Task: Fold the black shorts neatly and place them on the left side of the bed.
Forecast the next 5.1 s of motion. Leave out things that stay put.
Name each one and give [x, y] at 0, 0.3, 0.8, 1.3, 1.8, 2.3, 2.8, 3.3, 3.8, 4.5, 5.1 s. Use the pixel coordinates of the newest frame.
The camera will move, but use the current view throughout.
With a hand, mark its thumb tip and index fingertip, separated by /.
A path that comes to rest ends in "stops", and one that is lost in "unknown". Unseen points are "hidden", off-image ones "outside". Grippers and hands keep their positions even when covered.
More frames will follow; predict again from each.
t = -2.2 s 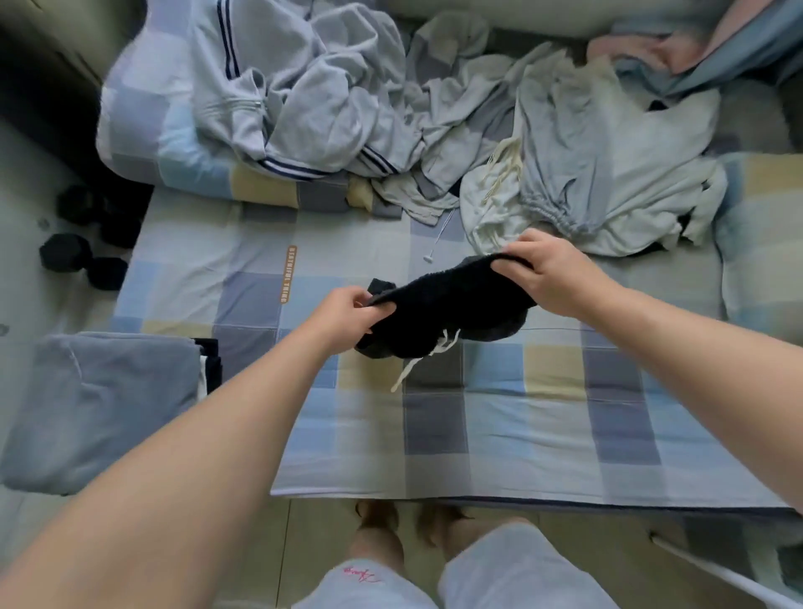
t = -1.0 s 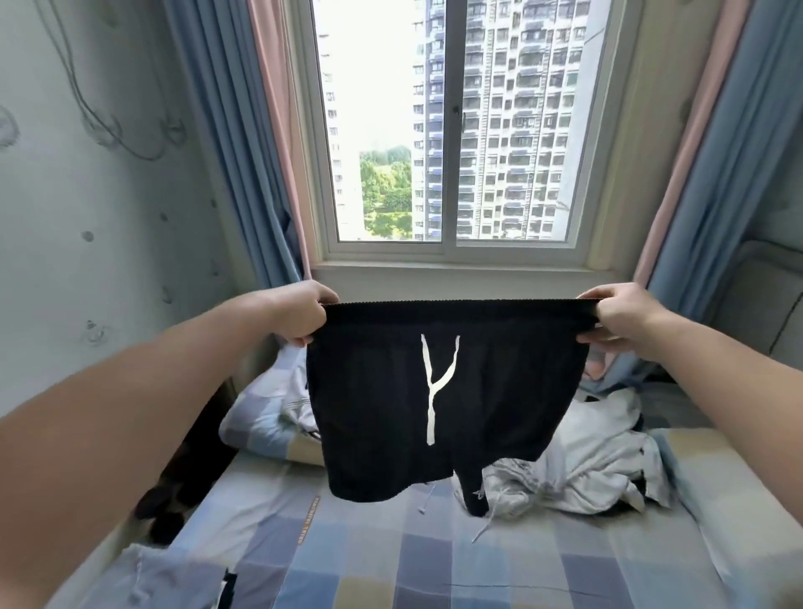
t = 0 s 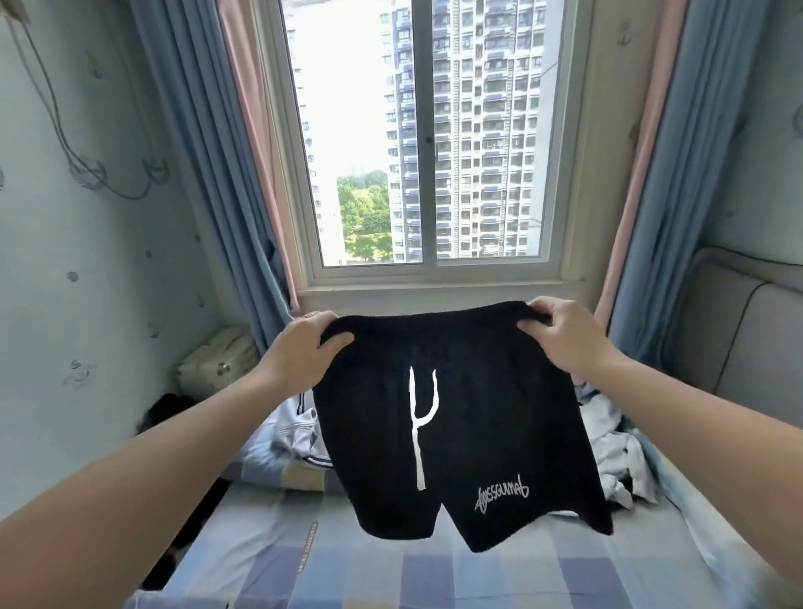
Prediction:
black shorts with white drawstring: [452, 421] [440, 484] [392, 581] outside outside outside outside outside outside outside outside
left hand: [347, 333]/[342, 339] [365, 462]/[361, 460] [347, 520]/[344, 523] [370, 546]/[367, 542] [433, 596]/[432, 584] [473, 569]/[460, 557] [448, 566]/[445, 561] [355, 568]/[365, 558] outside outside outside
right hand: [518, 323]/[512, 319] [512, 431]/[514, 433] [454, 507]/[458, 512] [454, 546]/[456, 540] outside outside outside outside outside [336, 608]/outside outside

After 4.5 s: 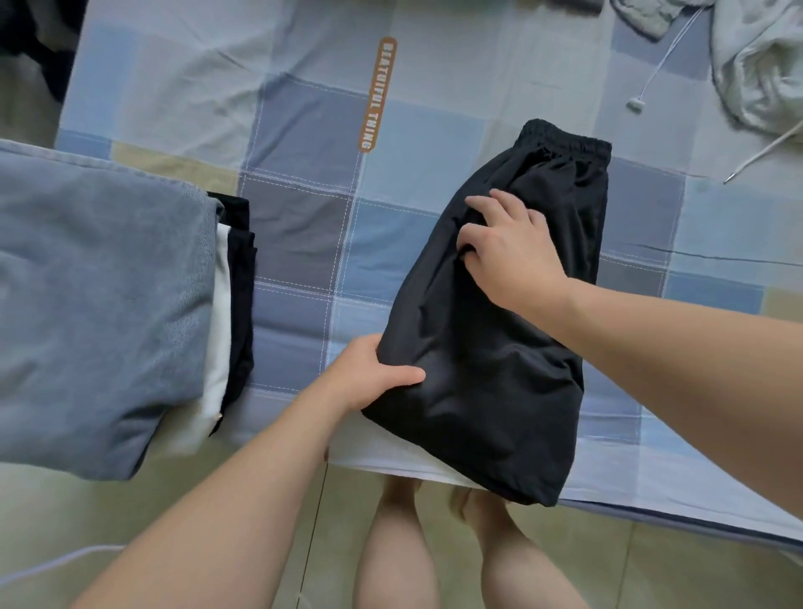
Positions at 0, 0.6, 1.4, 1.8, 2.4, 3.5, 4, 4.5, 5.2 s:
black shorts with white drawstring: [496, 326] [483, 333] [491, 309] [491, 309] [481, 300] [496, 280] [498, 287] [507, 310] [326, 378]
left hand: [423, 372]/[417, 350] [396, 384]/[373, 365] [450, 337]/[455, 290] [484, 248]/[463, 205] [555, 169]/[539, 158] [463, 334]/[466, 324] [486, 243]/[427, 221] [485, 255]/[464, 237] outside
right hand: [473, 249]/[466, 247] [426, 269]/[422, 263] [508, 222]/[522, 173] [532, 205]/[555, 154] [561, 195]/[563, 187] [541, 337]/[528, 326] [564, 286]/[581, 299] [592, 328]/[597, 303] [527, 478]/[518, 345]

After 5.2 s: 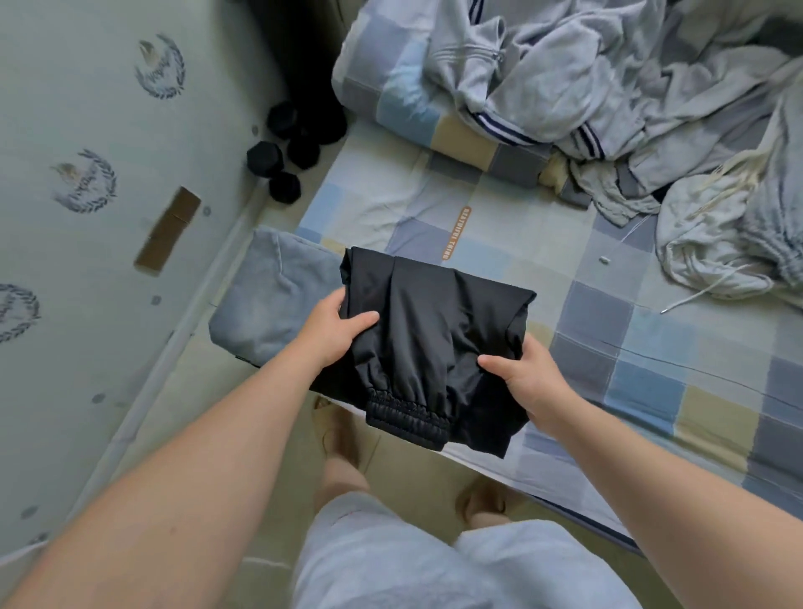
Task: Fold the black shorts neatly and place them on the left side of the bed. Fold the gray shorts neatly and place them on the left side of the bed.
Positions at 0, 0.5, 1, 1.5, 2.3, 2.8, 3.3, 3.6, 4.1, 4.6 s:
black shorts with white drawstring: [427, 345] [315, 318] stops
gray shorts with cream drawstring: [778, 195] [778, 195] [778, 195] [778, 195] [778, 195] [778, 195] [778, 195] outside [793, 235] [664, 356]
left hand: [375, 315]/[372, 296] [247, 273]/[247, 260] [283, 294]/[287, 263] [278, 295]/[278, 265] [614, 304]/[610, 260] [740, 343]/[731, 309] [758, 277]/[774, 252] [758, 260]/[771, 240] [717, 297]/[720, 293] [588, 426]/[584, 423]
right hand: [479, 357]/[482, 332] [317, 312]/[323, 295] [278, 330]/[313, 285] [275, 334]/[300, 296] [687, 382]/[725, 342] [798, 395]/outside [782, 286]/outside [778, 277]/[795, 260] [772, 312]/[769, 319] [631, 449]/[633, 449]

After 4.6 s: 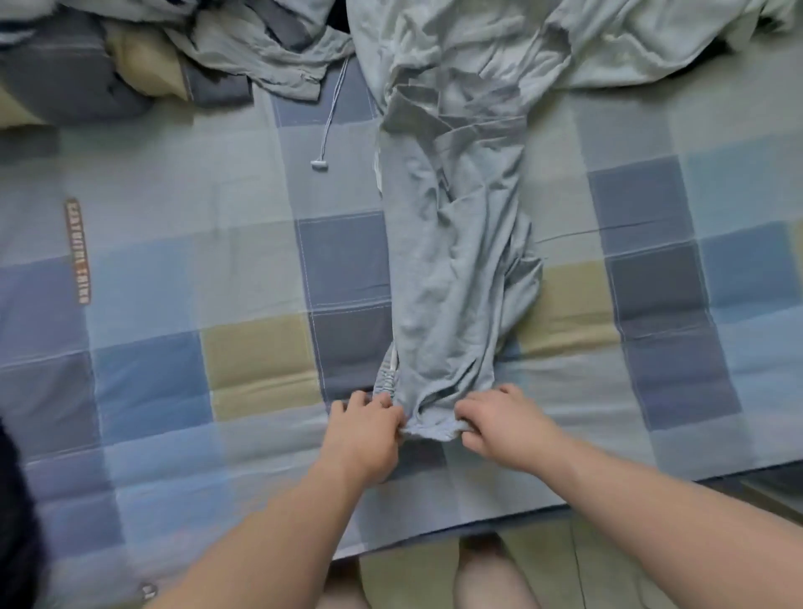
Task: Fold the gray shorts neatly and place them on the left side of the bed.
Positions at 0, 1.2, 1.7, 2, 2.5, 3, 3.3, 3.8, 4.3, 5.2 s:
gray shorts with cream drawstring: [454, 257] [452, 335] hidden hidden hidden hidden hidden hidden hidden hidden
left hand: [399, 427]/[398, 419] [461, 218]/[425, 230] unknown
right hand: [461, 430]/[463, 427] [524, 238]/[523, 202] unknown

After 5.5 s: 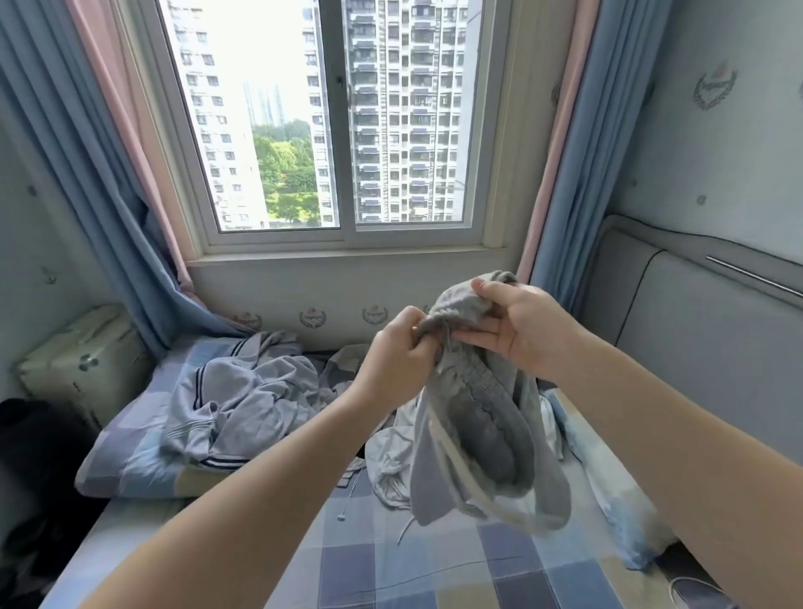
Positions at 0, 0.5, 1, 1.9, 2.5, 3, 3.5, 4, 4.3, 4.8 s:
gray shorts with cream drawstring: [483, 414] [411, 461] [418, 471] [418, 466] [374, 439] [370, 498] [375, 492] [375, 506] [375, 514] [369, 503]
left hand: [431, 332]/[426, 339] [405, 317]/[412, 322] [332, 359]/[345, 362] [297, 340]/[301, 345] [248, 424]/[261, 430] [198, 442]/[205, 435] [199, 445]/[206, 436] [187, 472]/[204, 469] [198, 473]/[223, 456] [219, 458]/[219, 444]
right hand: [471, 284]/[460, 290] [458, 374]/[459, 350] [478, 386]/[462, 365] [532, 349]/[519, 355] [458, 335]/[454, 332] [519, 383]/[510, 377] [513, 391]/[495, 390] [515, 396]/[500, 398] [521, 393]/[497, 391] [498, 409]/[492, 396]

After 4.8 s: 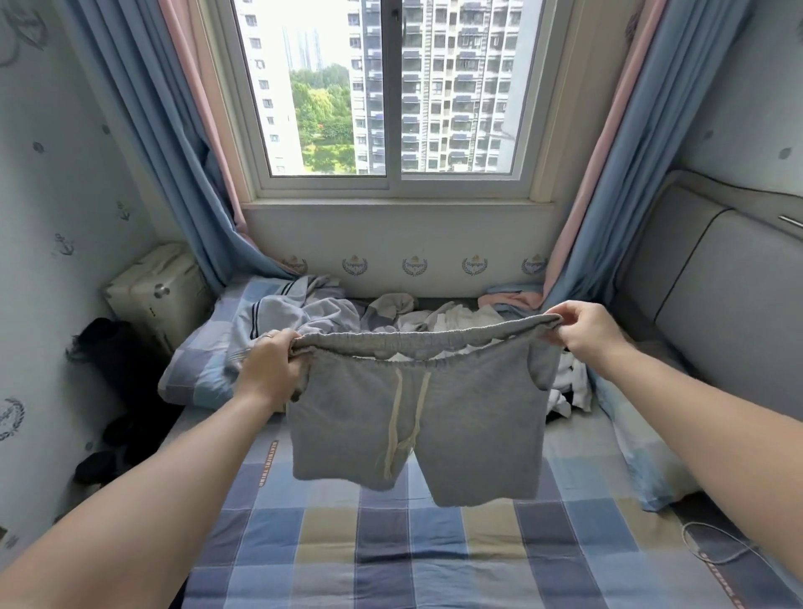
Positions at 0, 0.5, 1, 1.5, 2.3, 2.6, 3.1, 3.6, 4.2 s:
gray shorts with cream drawstring: [420, 408] [374, 498] [375, 563] [386, 568] [396, 594] [396, 594] [403, 582] [363, 553] [338, 552]
left hand: [300, 355]/[300, 345] [234, 469]/[221, 474] [259, 457]/[243, 464] [320, 460]/[312, 465] [388, 479]/[384, 470] [439, 483]/[438, 465] [451, 472]/[440, 473] [391, 470]/[399, 460] [308, 493]/[310, 482]
right hand: [544, 336]/[541, 324] [515, 453]/[514, 459] [481, 437]/[481, 441] [442, 454]/[444, 459] [451, 520]/[465, 512] [467, 566]/[476, 562] [476, 590]/[480, 598] [401, 584]/[403, 584] [262, 608]/[279, 583]

